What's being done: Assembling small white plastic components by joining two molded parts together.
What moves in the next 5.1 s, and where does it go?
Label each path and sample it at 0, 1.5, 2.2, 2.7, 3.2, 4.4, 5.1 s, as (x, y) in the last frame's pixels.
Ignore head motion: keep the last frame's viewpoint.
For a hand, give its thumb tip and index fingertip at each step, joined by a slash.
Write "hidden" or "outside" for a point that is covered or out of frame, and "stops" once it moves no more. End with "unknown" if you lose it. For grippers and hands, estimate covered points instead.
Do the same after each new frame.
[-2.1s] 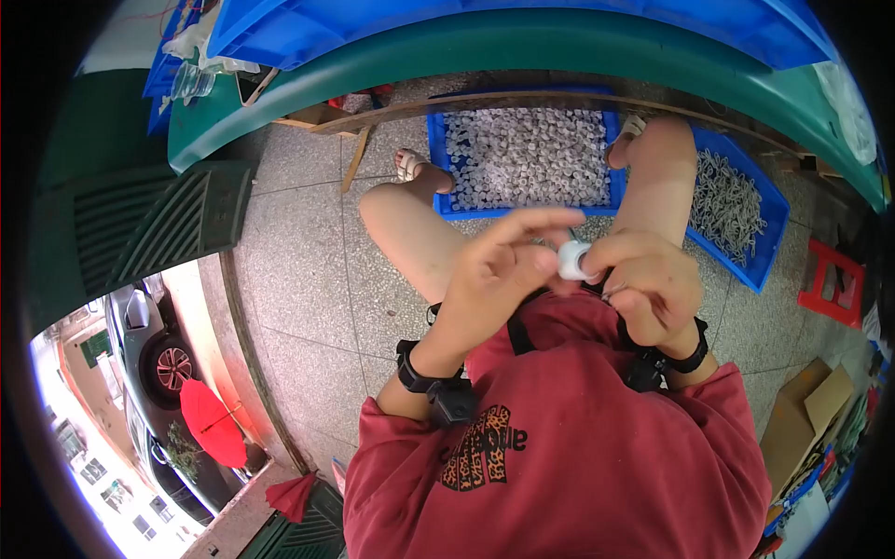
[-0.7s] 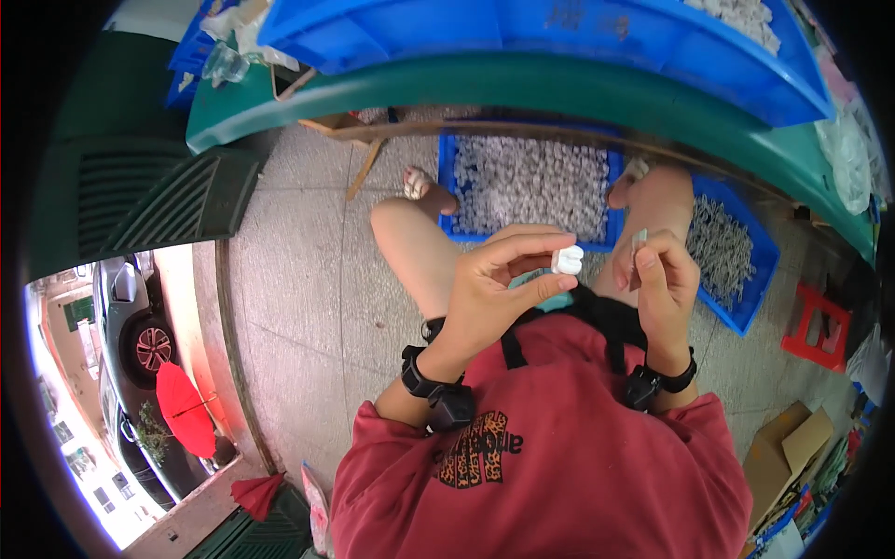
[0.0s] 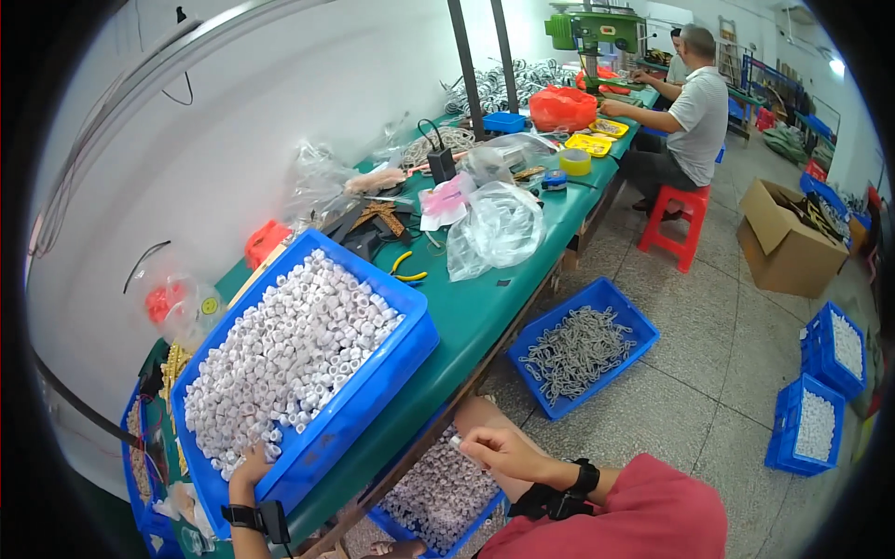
small metal blade: (456, 442) (439, 457) (438, 466) (434, 472) (431, 473) (414, 526) (408, 536)
handful of white plastic parts: hidden hidden hidden (224, 424) (217, 459) (412, 554) (403, 558)
left hand: (283, 462)/(260, 445) (306, 450)/(309, 440) (304, 445)/(307, 435) (213, 410)/(215, 404) (195, 450)/(199, 434) (410, 548)/(410, 537) (410, 555)/(403, 544)
right hand: (465, 450)/(462, 459) (448, 461)/(451, 472) (446, 471)/(448, 478) (444, 479)/(447, 486) (440, 477)/(444, 486) (420, 531)/(424, 536) (414, 540)/(417, 543)

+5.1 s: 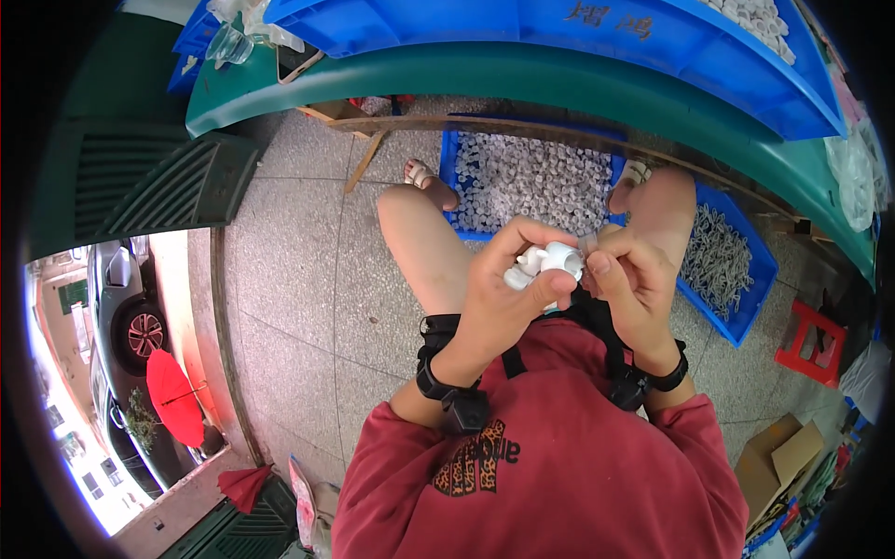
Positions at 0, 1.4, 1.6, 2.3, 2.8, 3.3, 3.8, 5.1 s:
small metal blade: (589, 245) hidden hidden hidden hidden (614, 252) (613, 257) (613, 228)
handful of white plastic parts: (545, 264) (554, 259) (526, 290) (517, 301) (555, 269) (564, 272) (566, 274) (568, 237)
left hand: (574, 280)/(565, 244) (582, 269)/(572, 244) (529, 259)/(533, 260) (529, 251)/(550, 276) (562, 273)/(574, 242) (587, 292)/(588, 247) (591, 294)/(590, 253) (576, 236)/(585, 213)
right hand: (591, 259)/(585, 265) (613, 283)/(612, 274) (564, 290)/(562, 276) (589, 326)/(591, 313) (637, 272)/(631, 268) (619, 264)/(609, 269) (614, 268)/(612, 267) (618, 247)/(602, 252)

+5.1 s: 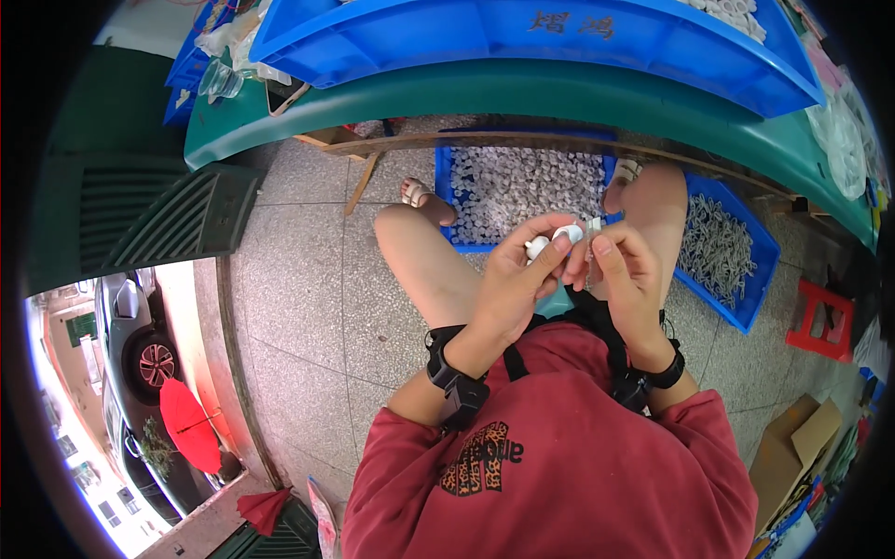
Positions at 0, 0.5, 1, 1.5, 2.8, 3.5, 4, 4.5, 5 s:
small metal blade: (594, 228) (605, 253) (588, 269) (587, 276) (591, 273) (586, 275) (617, 256) (580, 250) (585, 261)
handful of white plastic parts: (554, 240) (552, 272) (546, 288) (546, 294) (557, 295) (556, 294) (540, 256) (538, 260) (550, 272)
left hand: (562, 239)/(569, 216) (574, 292)/(574, 238) (583, 314)/(562, 265) (586, 318)/(551, 275) (581, 321)/(582, 270) (580, 317)/(578, 264) (560, 274)/(555, 227) (538, 228)/(564, 204) (571, 291)/(574, 245)
right hand: (601, 246)/(587, 252) (615, 263)/(604, 275) (590, 287)/(584, 292) (589, 288)/(585, 288) (598, 283)/(596, 281) (589, 284)/(590, 280) (612, 267)/(609, 269) (586, 264)/(582, 275) (590, 276)/(584, 282)

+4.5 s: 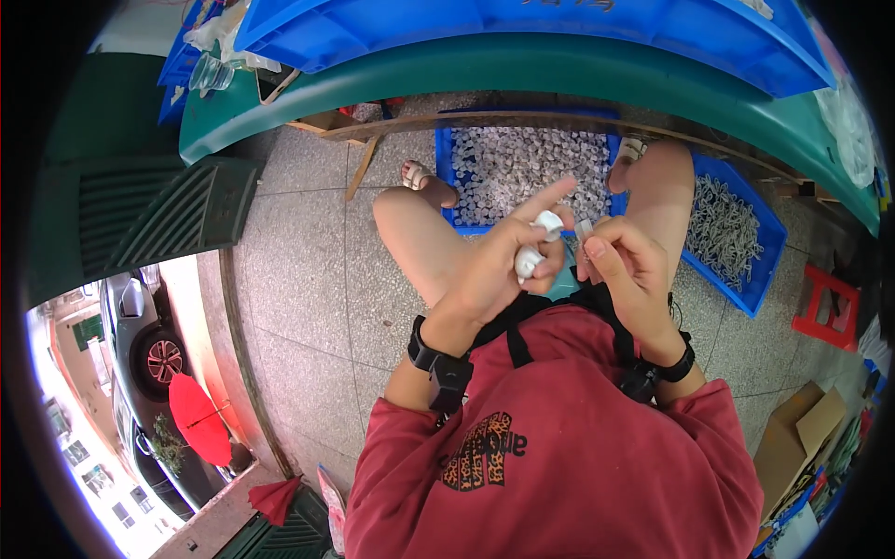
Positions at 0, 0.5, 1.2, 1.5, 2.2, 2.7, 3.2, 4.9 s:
small metal blade: (583, 231) (589, 243) (589, 250) (588, 251) (588, 254) (580, 256) (628, 296) (595, 253)
handful of white plastic parts: (540, 242) (552, 255) (552, 264) (551, 263) (552, 261) (549, 261) (566, 259) hidden
left hand: (539, 209)/(566, 182) (574, 275)/(577, 226) (577, 284)/(576, 242) (576, 284)/(576, 244) (576, 278)/(576, 242) (574, 279)/(574, 243) (579, 276)/(578, 227) unknown
right hand: (591, 246)/(587, 257) (594, 259)/(588, 264) (590, 265)/(592, 266) (590, 266)/(592, 267) (588, 265)/(592, 263) (584, 265)/(588, 261) (601, 292)/(614, 276) (598, 263)/(593, 257)

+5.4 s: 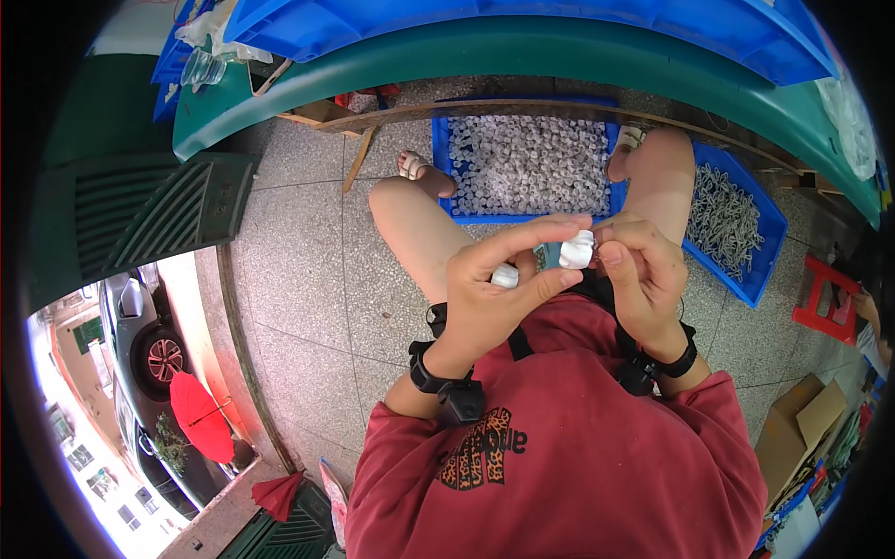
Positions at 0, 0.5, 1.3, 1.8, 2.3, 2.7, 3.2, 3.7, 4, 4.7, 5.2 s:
small metal blade: (597, 239) (596, 234) (594, 226) (588, 230) (587, 237) (607, 239) (592, 242) (590, 245) (585, 248) (584, 271) (586, 248)
handful of white plastic parts: (566, 254) (562, 232) (549, 227) (566, 248) (568, 256) (565, 242) (563, 251) (564, 253) (562, 254) (559, 243) (563, 239)
left hand: (572, 277)/(568, 234) (565, 255)/(564, 209) (567, 253)/(564, 199) (569, 263)/(569, 219) (570, 272)/(570, 229) (560, 264)/(565, 230) (564, 280)/(560, 224) (566, 283)/(564, 228) (564, 282)/(562, 227) (559, 276)/(552, 219) (568, 267)/(549, 212)
right hand: (597, 249)/(596, 243) (598, 236)/(595, 236) (601, 241)/(588, 244) (595, 249)/(585, 250) (590, 251)/(582, 250) (606, 252)/(594, 247) (595, 256)/(589, 252) (592, 258)/(590, 254) (586, 259)/(587, 250) (589, 271)/(594, 264) (587, 262)/(601, 254)

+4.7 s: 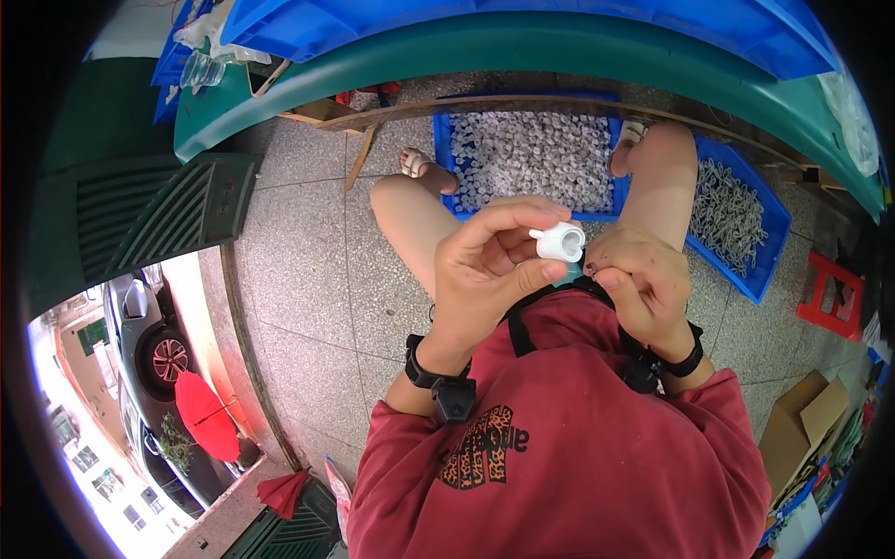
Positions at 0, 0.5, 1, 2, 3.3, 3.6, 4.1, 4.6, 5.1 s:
small metal blade: (586, 270) (588, 247) (590, 249) hidden (680, 215) (688, 214) (615, 187) (596, 214) (597, 214)
handful of white plastic parts: hidden hidden hidden hidden outside outside (540, 202) (552, 249) (553, 251)
left hand: (561, 275)/(554, 218) (569, 266)/(551, 211) (565, 268)/(557, 214) outside outside unknown
right hand: (591, 269)/(596, 262) (589, 260)/(602, 252) (590, 260)/(609, 250) (695, 224)/(690, 226) (683, 228)/(674, 230) (691, 228)/(681, 229) (621, 207)/(612, 215) (601, 233)/(594, 237) (602, 228)/(596, 234)

